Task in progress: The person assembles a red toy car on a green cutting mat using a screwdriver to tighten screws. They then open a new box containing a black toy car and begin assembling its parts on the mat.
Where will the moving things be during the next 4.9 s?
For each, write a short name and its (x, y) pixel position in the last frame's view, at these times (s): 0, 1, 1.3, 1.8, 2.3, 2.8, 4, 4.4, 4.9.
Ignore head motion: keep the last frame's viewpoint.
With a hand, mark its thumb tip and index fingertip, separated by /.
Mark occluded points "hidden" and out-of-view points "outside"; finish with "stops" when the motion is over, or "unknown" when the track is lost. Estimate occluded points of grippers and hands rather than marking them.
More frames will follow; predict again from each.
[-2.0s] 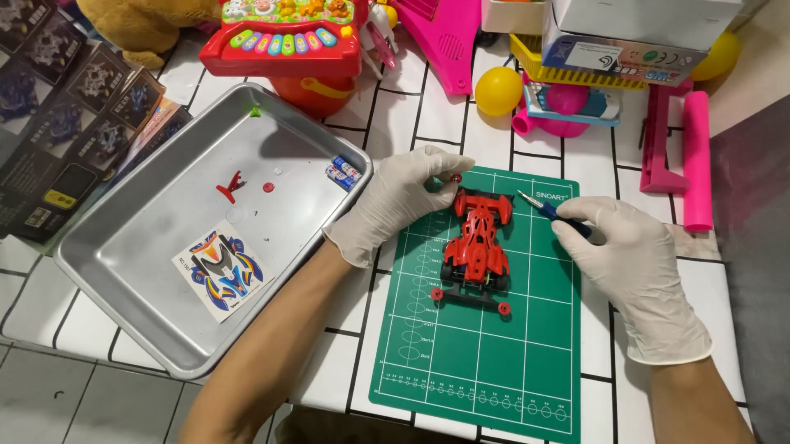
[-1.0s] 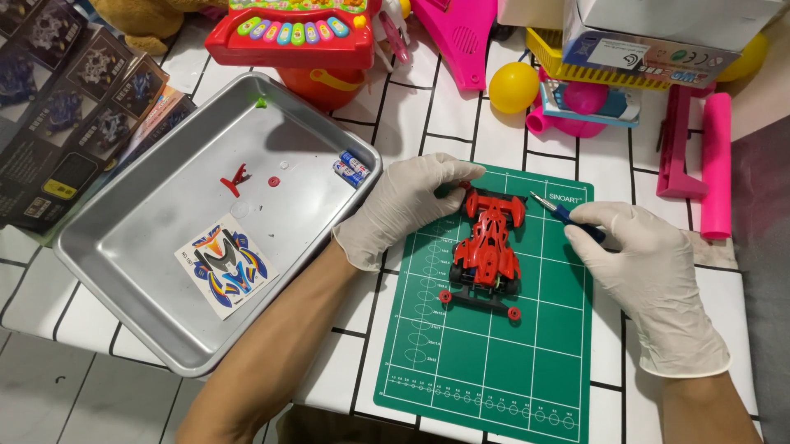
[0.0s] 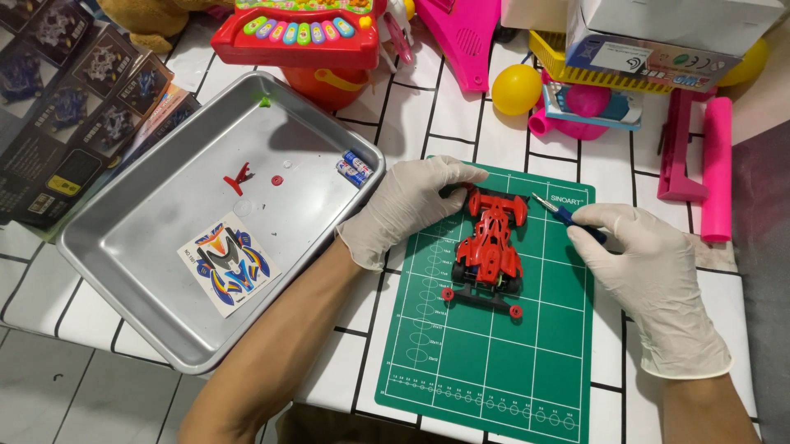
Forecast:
small red roller: (276, 180) hidden hidden hidden (538, 211) (542, 214) (529, 198) stops
left hand: (462, 194)/(484, 174) (281, 183)/(286, 157) (275, 187)/(288, 179) (382, 180)/(392, 165) (528, 219)/(541, 188) (538, 223)/(545, 192) (497, 233)/(491, 188) stops
right hand: (574, 231)/(577, 216) (575, 231)/(579, 216) (577, 231)/(580, 214) (578, 224)/(584, 193) (536, 226)/(569, 186) (536, 218)/(559, 185) (537, 203)/(549, 147) (537, 205)/(542, 151) (545, 206)/(544, 158)

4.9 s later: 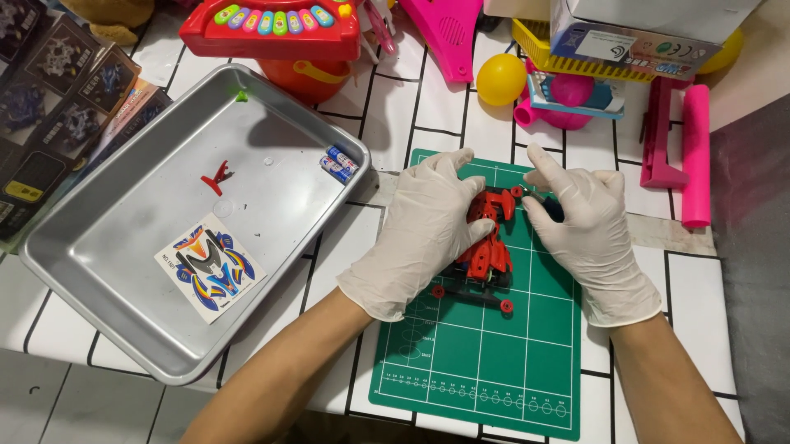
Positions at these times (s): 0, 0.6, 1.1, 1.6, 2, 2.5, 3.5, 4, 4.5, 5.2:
blue-handled screwdriver: (549, 206) (558, 210) (559, 208) (570, 203) (579, 197) (564, 208) (528, 237) (525, 237) (544, 258) (538, 255)
tiny metal screw: (244, 206) (244, 206) hidden hidden hidden (494, 201) (475, 228) (465, 230) hidden hidden
left hand: (485, 226)/(477, 184) (484, 188)/(493, 170) (263, 191)/(270, 186) (230, 213)/(250, 210) (228, 193)/(240, 196) (476, 215)/(484, 194) (470, 228)/(486, 185) (466, 221)/(492, 189) (481, 237)/(502, 202) (470, 238)/(504, 198)
right hand: (531, 197)/(529, 149) (555, 230)/(568, 200) (563, 217)/(566, 210) (572, 213)/(576, 204) (580, 205)/(588, 191) (572, 215)/(561, 191) (542, 244)/(538, 216) (536, 246)/(535, 221) (525, 260)/(564, 233) (533, 262)/(572, 218)

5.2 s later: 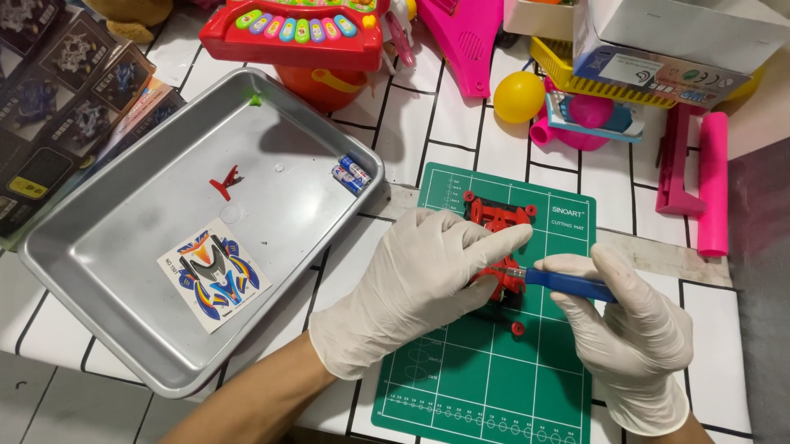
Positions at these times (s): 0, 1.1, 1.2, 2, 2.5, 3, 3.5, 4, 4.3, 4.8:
blue-handled screwdriver: (555, 281) (476, 298) (475, 298) (460, 307) (458, 308) (457, 313) stops
red toy car: (500, 268) (486, 253) stops
left hand: (484, 258)/(524, 221) (424, 291)/(447, 305) (427, 291)/(446, 305) (433, 320)/(448, 316) (438, 316)/(451, 316) (443, 315)/(452, 316) (443, 316)/(445, 321) (448, 317)/(458, 312) stops
right hand: (549, 287)/(594, 245) (479, 304)/(490, 265) (478, 305)/(489, 265) (470, 308)/(465, 281) (488, 303)/(464, 281) (468, 313)/(458, 293) (476, 317)/(464, 290) (471, 315)/(457, 296) (473, 324)/(460, 292) (465, 320)/(459, 299)

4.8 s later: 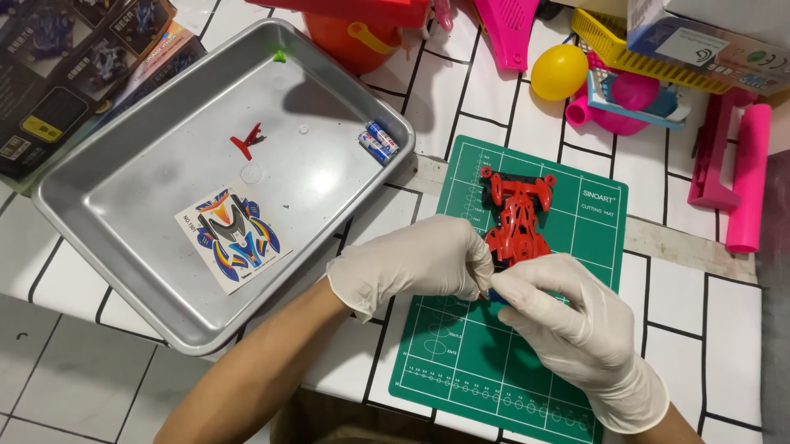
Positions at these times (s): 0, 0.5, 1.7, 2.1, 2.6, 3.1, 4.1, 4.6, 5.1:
blue-handled screwdriver: (495, 295) (490, 298) (490, 298) (541, 285) (630, 255) (632, 257) (654, 254) (687, 257) (644, 274)
left hand: (473, 296)/(485, 298) (476, 297)/(489, 297) (478, 298)/(488, 298) (472, 296)/(493, 295) (492, 220)/(490, 233) (234, 102)/(245, 100) (392, 130)/(385, 127) (542, 241)/(555, 237) (541, 256)/(553, 247)
right hand: (502, 301)/(503, 278) (497, 301)/(498, 286) (501, 296)/(500, 290) (537, 286)/(565, 255) (614, 256)/(665, 232) (619, 254)/(647, 248) (637, 248)/(689, 237) (691, 257)/(756, 218) (643, 280)/(692, 248)

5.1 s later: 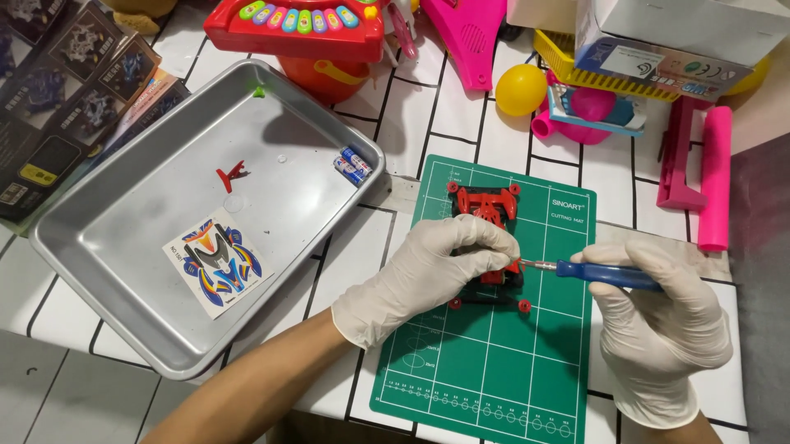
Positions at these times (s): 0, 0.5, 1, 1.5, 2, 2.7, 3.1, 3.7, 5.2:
blue-handled screwdriver: (595, 273) (583, 273) (578, 274) (576, 271) (581, 268) (590, 266) (549, 280) (539, 286) (528, 291)
red toy car: (488, 244) (488, 244) (488, 244) (488, 244) (488, 244) (485, 231) (487, 216) stops
tiny metal screw: (518, 260) (516, 260) (513, 262) (511, 260) (508, 261) (521, 265) (506, 289) (506, 292) hidden
left hand: (505, 261)/(515, 252) (506, 265)/(517, 255) (506, 268)/(517, 258) (506, 266)/(512, 257) (509, 272)/(515, 252) (477, 302)/(505, 253) (494, 314)/(503, 273) (498, 311)/(494, 283) (502, 303)/(499, 295)
right hand: (595, 278)/(634, 246) (579, 281)/(616, 255) (579, 279)/(603, 246) (569, 268)/(615, 243) (573, 268)/(621, 236) (587, 268)/(629, 232) (545, 285)/(558, 251) (534, 291)/(541, 259) (535, 292)/(533, 271)

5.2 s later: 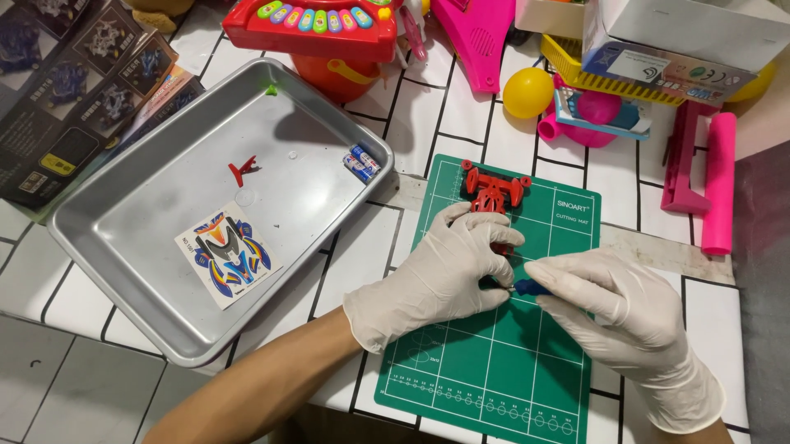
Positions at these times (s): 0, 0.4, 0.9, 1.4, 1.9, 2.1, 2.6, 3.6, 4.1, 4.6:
right hand: (537, 288)/(536, 266) (548, 291)/(540, 267) (537, 289)/(543, 268) (540, 290)/(544, 270) (544, 284)/(539, 261) (537, 291)/(538, 268) (533, 286)/(537, 265) (529, 291)/(540, 253) (530, 283)/(544, 247) (525, 294)/(539, 252)

